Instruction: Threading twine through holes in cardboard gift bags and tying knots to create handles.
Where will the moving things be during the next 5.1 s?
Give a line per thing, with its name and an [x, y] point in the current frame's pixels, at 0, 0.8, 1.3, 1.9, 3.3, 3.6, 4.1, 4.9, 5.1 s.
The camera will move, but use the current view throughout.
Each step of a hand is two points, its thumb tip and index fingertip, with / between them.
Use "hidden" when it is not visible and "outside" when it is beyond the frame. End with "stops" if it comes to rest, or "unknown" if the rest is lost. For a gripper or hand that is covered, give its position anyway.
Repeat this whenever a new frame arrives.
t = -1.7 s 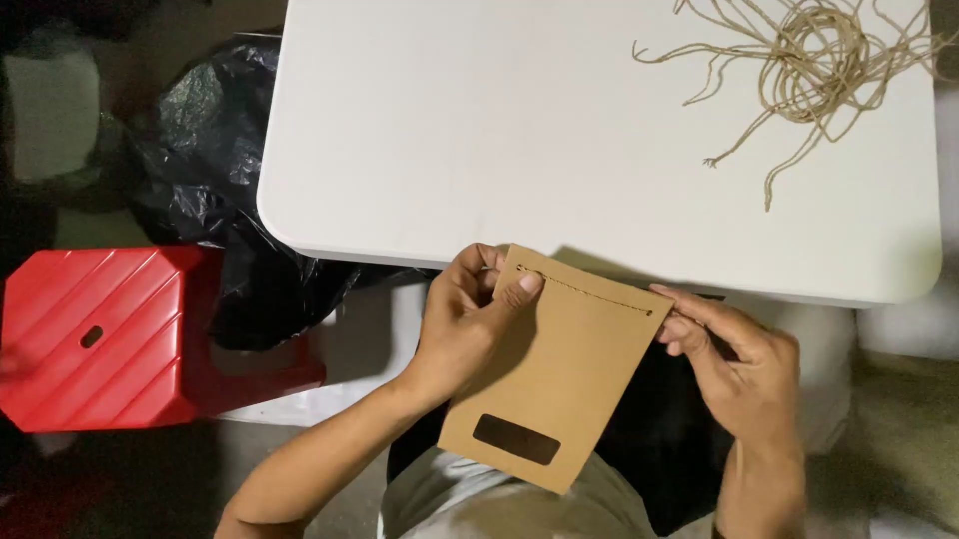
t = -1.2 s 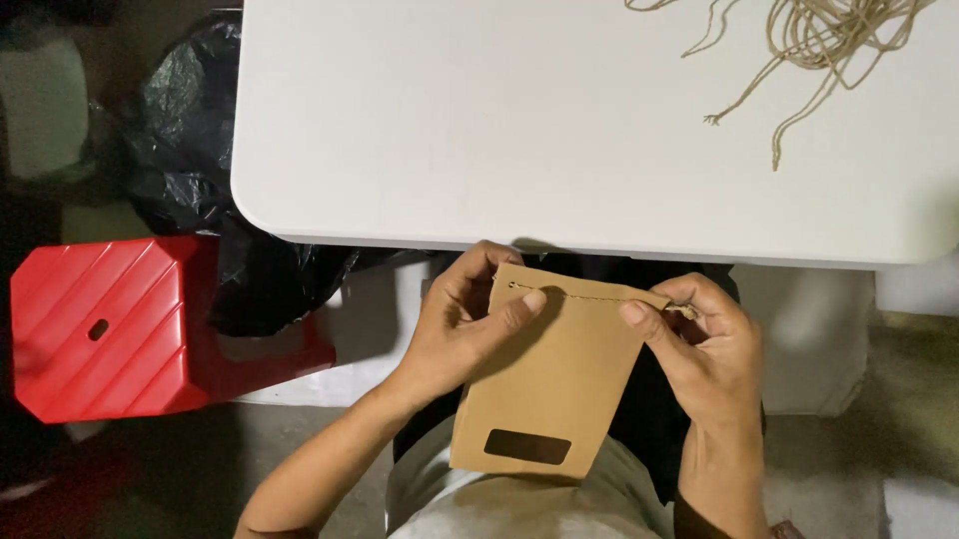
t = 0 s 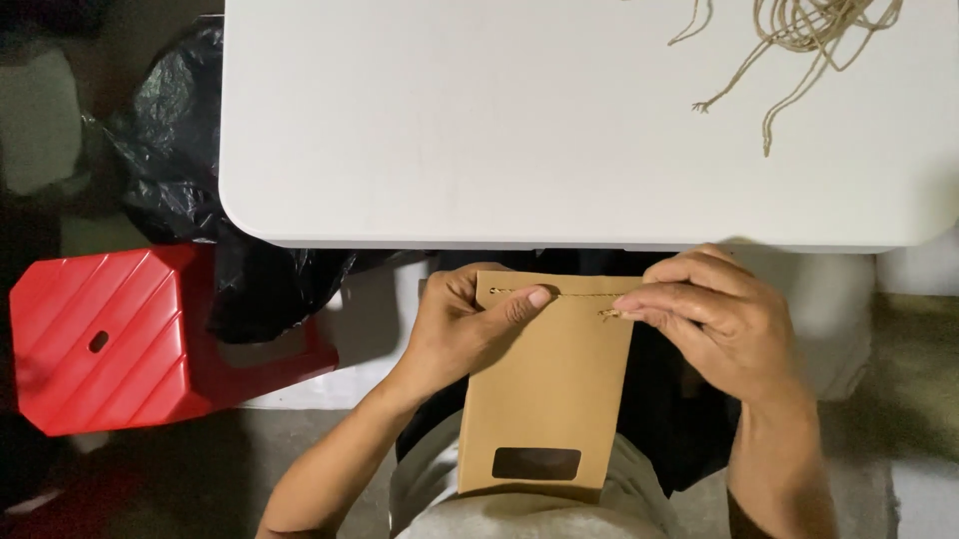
brown cardboard gift bag with window: [545, 385] [554, 375] [553, 372] [557, 375] [539, 367] [563, 366] [530, 214] outside outside
piece of twine: [581, 295] [587, 289] [586, 280] [593, 286] [588, 305] [621, 283] [484, 70] hidden hidden
left hand: [545, 295]/[498, 329] [563, 285]/[570, 293] [558, 285]/[516, 306] [567, 293]/[545, 306] [529, 330]/[533, 328] [530, 361]/[535, 295] [459, 240]/[446, 204] [475, 196]/[452, 170] [482, 195]/[461, 168]
right hand: [627, 307]/[623, 298] [627, 307]/[634, 300] [622, 271]/[633, 280] [634, 285]/[638, 275] [655, 313]/[649, 302] [693, 292]/[683, 280] [564, 401]/[601, 347] [872, 65]/outside unknown

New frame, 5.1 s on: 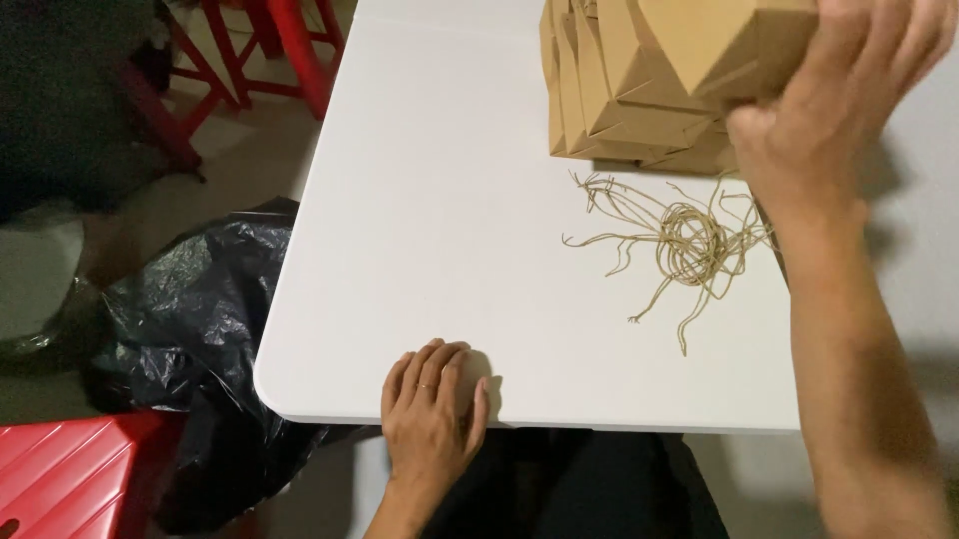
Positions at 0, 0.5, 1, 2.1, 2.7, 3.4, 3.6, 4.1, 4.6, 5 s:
brown cardboard gift bag with window: [734, 37] outside outside [729, 10] stops
left hand: [481, 377]/[465, 355] [479, 380]/[464, 350] [473, 383]/[460, 352] [480, 383]/[466, 351] [480, 382]/[465, 350] outside outside [599, 520]/[584, 516] [589, 520]/[571, 514] [596, 518]/[581, 518]
right hand: [761, 94]/outside [720, 37]/outside [677, 33]/outside [627, 156]/[619, 158] [608, 167]/[595, 165] [504, 292]/[506, 303] [506, 289]/[519, 308] [548, 266]/[586, 280] [553, 274]/[591, 284] [555, 276]/[590, 290]

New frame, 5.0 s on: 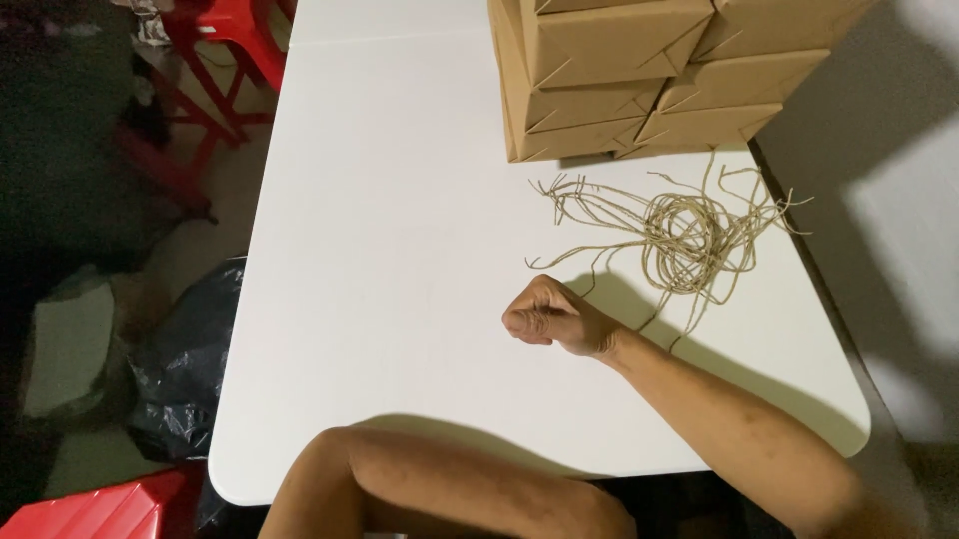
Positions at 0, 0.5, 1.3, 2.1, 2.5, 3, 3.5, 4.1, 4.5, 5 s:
left hand: outside outside outside outside outside outside outside [758, 484]/[796, 454] [772, 484]/[805, 455] [787, 526]/[802, 511]
right hand: [506, 321]/[556, 325] [507, 321]/[555, 328] [503, 319]/[554, 344] [506, 326]/[553, 334] [498, 327]/[552, 349] [459, 432]/[525, 404] [593, 430]/[615, 444] outside [621, 512]/[665, 496] [783, 527]/[766, 512]

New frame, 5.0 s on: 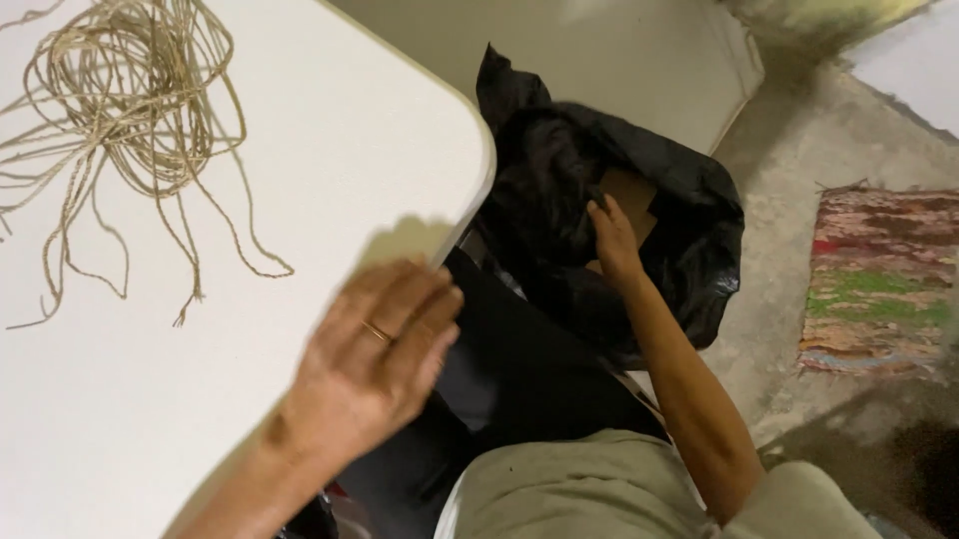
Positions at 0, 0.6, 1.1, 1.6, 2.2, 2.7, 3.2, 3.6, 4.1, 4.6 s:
brown cardboard gift bag with window: hidden hidden hidden [633, 232] [561, 374] outside outside stops
bundle of twine strands: [132, 90] [132, 90] [132, 90] [132, 90] [132, 90] [132, 90] [132, 90] [132, 90] [123, 97] [45, 151]
black plastic bag: [622, 217] [657, 309] [623, 277] [565, 400] outside outside stops
left hand: [460, 323]/[459, 297] [491, 328]/[492, 338] [539, 376]/[557, 348] [497, 253]/[506, 240] [434, 339]/[442, 327] [410, 319]/[413, 312] [401, 320]/[410, 330] [405, 316]/[414, 325] [410, 319]/[415, 317] [404, 326]/[419, 330]
right hand: [591, 201]/[582, 194] [456, 453]/[493, 453] [582, 264]/[584, 248] [651, 271]/[658, 229] [661, 330]/[623, 271] [32, 515]/[28, 446] outside/[25, 282] outside [57, 41]/[47, 44] outside

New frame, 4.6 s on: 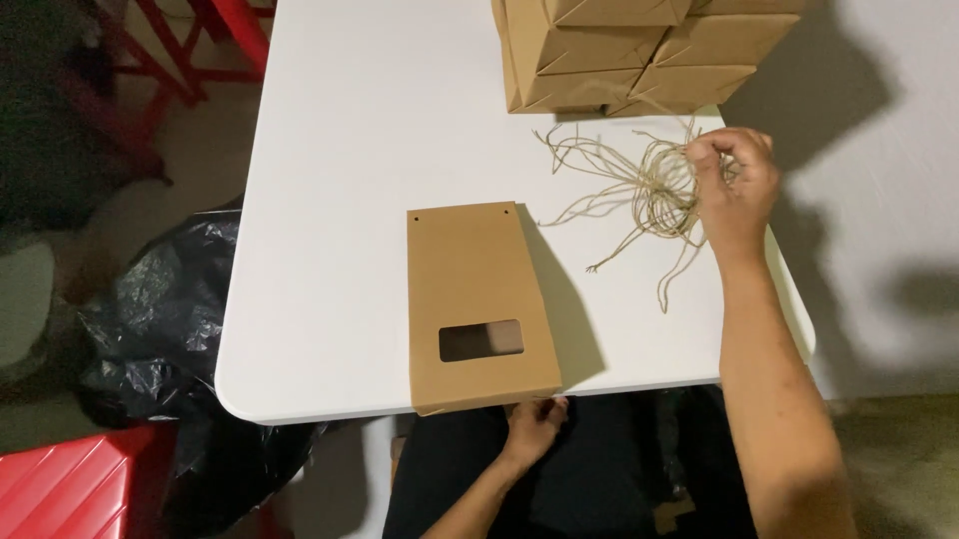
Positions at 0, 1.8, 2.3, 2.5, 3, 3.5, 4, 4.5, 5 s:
piece of twine: hidden [558, 425] [564, 460] [566, 473] [571, 503] [561, 466] [558, 505] [556, 475] [555, 481]
bundle of twine strands: [670, 187] [650, 249] [642, 179] [651, 172] [661, 194] stops
left hand: [564, 400]/[565, 413] [506, 517]/[506, 528] unknown
right hand: [697, 144]/[696, 154] [625, 300]/[616, 302] [620, 223]/[613, 223] [618, 214]/[612, 214] [692, 366]/[664, 325] [524, 526]/[530, 499] [562, 510]/[560, 498] [520, 527]/[518, 515] [524, 529]/[529, 520]

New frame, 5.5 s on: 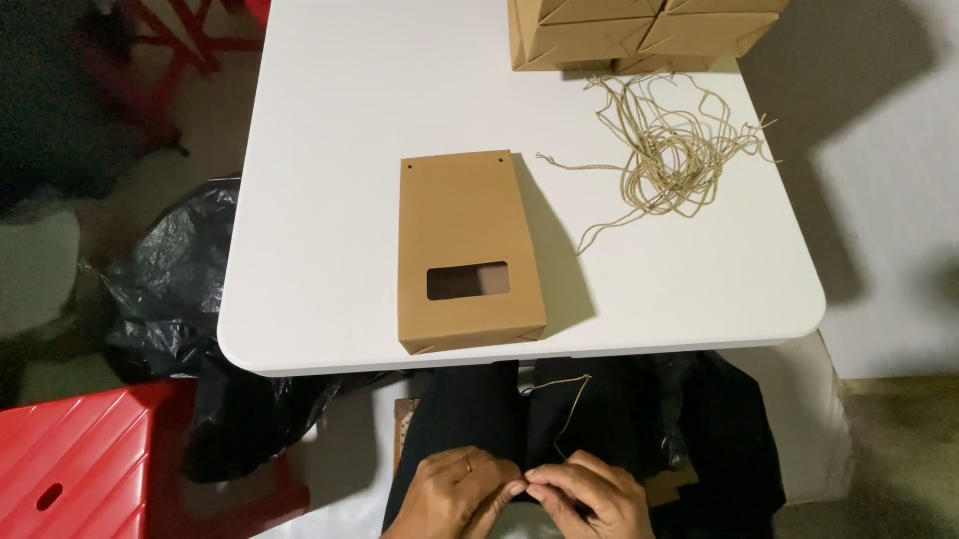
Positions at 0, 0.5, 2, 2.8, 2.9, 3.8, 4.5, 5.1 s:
brown cardboard gift bag with window: [466, 250] [466, 250] [477, 247] [510, 287] [510, 288] [505, 289] [527, 313] [524, 316]
piece of twine: [559, 440] [548, 420] [570, 296] [593, 273] [595, 276] [597, 277] [607, 286] [610, 286]
left hand: [524, 481]/[514, 481] [527, 461]/[518, 465] [422, 185]/[412, 198] [508, 212]/[504, 183] [510, 210]/[506, 182] [511, 214]/[507, 184] [481, 205]/[498, 207] [502, 206]/[503, 211]
right hand: [528, 484]/[529, 474] [533, 467]/[534, 457] [529, 164]/[533, 162] [541, 154]/[543, 151] [542, 162]/[543, 157] [529, 176]/[537, 172] [521, 192]/[519, 191] [524, 196]/[522, 196]

